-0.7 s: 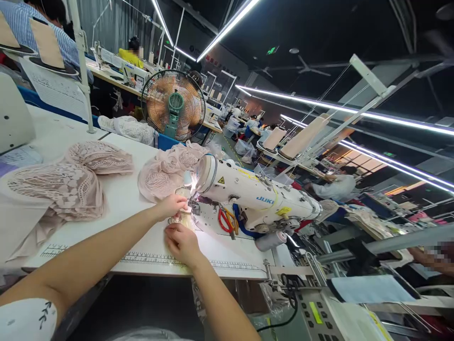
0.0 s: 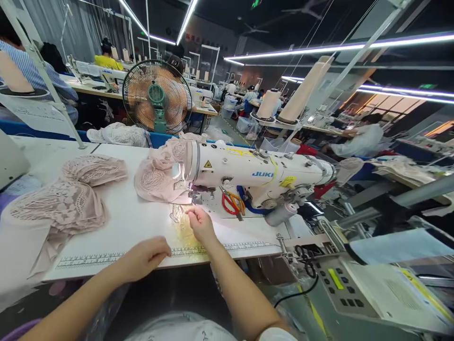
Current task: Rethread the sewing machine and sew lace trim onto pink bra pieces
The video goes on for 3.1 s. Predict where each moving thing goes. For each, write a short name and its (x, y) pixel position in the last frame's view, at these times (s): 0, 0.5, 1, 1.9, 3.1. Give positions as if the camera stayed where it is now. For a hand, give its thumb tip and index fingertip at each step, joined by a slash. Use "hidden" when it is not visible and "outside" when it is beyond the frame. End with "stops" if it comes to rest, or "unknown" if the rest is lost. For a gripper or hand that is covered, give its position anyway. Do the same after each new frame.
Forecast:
pink lace bra piece: (156, 180) (154, 165) (162, 163) stops
left hand: (163, 252)/(169, 259) (183, 187)/(175, 183) (180, 187)/(185, 180) (176, 185)/(185, 182) (176, 180)/(183, 177)

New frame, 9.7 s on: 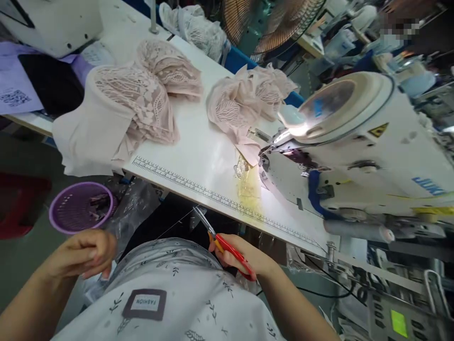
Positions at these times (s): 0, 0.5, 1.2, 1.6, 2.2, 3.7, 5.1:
red and orange scissors: (224, 248) (222, 251) (217, 245) (227, 247) (240, 264) (279, 242) (278, 192)
left hand: (99, 253)/(92, 271) (127, 236)/(117, 248) (150, 223)/(145, 232) (205, 229)/(211, 206) unknown
right hand: (223, 256)/(212, 255) (218, 262)/(216, 260) (206, 258)/(211, 253) (218, 263)/(223, 254) (233, 271)/(250, 270) (287, 215)/(270, 239) (267, 192)/(275, 201)

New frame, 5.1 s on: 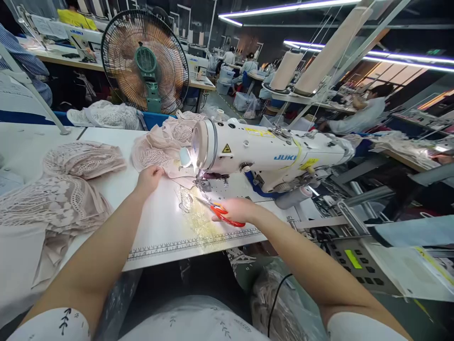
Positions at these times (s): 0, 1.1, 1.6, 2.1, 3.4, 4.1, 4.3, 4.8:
red and orange scissors: (221, 213) (241, 193) (241, 193) (241, 193) (241, 193) (244, 200) (230, 204) (226, 203)
left hand: (161, 172)/(163, 175) (167, 173)/(166, 178) (165, 175)/(164, 179) (164, 175)/(164, 180) (184, 180)/(182, 187) (182, 178)/(178, 183) stops
right hand: (213, 218)/(225, 220) (205, 190)/(206, 187) unknown

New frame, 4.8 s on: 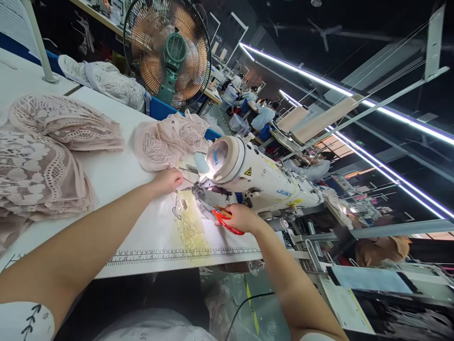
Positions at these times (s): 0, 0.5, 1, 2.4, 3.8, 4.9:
red and orange scissors: (223, 218) (221, 216) (233, 233) (235, 204) stops
left hand: (182, 180)/(177, 184) (181, 180)/(176, 184) (182, 180)/(177, 184) (197, 183)/(191, 187) (192, 187)/(193, 190) (191, 187)/(190, 190)
right hand: (216, 224)/(228, 224) (212, 219)/(224, 219) (229, 235)/(235, 236) (192, 196)/(190, 191) (201, 194)/(197, 196) (199, 195)/(197, 201)

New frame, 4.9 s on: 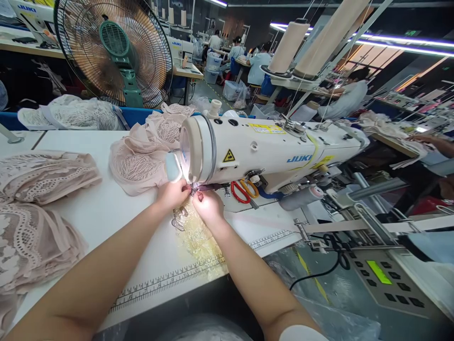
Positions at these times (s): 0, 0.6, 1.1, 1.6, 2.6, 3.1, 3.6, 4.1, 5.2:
left hand: (187, 192)/(186, 195) (188, 191)/(186, 196) (187, 193)/(187, 197) (188, 192)/(186, 196) (187, 193)/(187, 196) (182, 186)/(184, 188) (183, 186)/(186, 195) (186, 193)/(189, 195) (174, 186)/(177, 186)

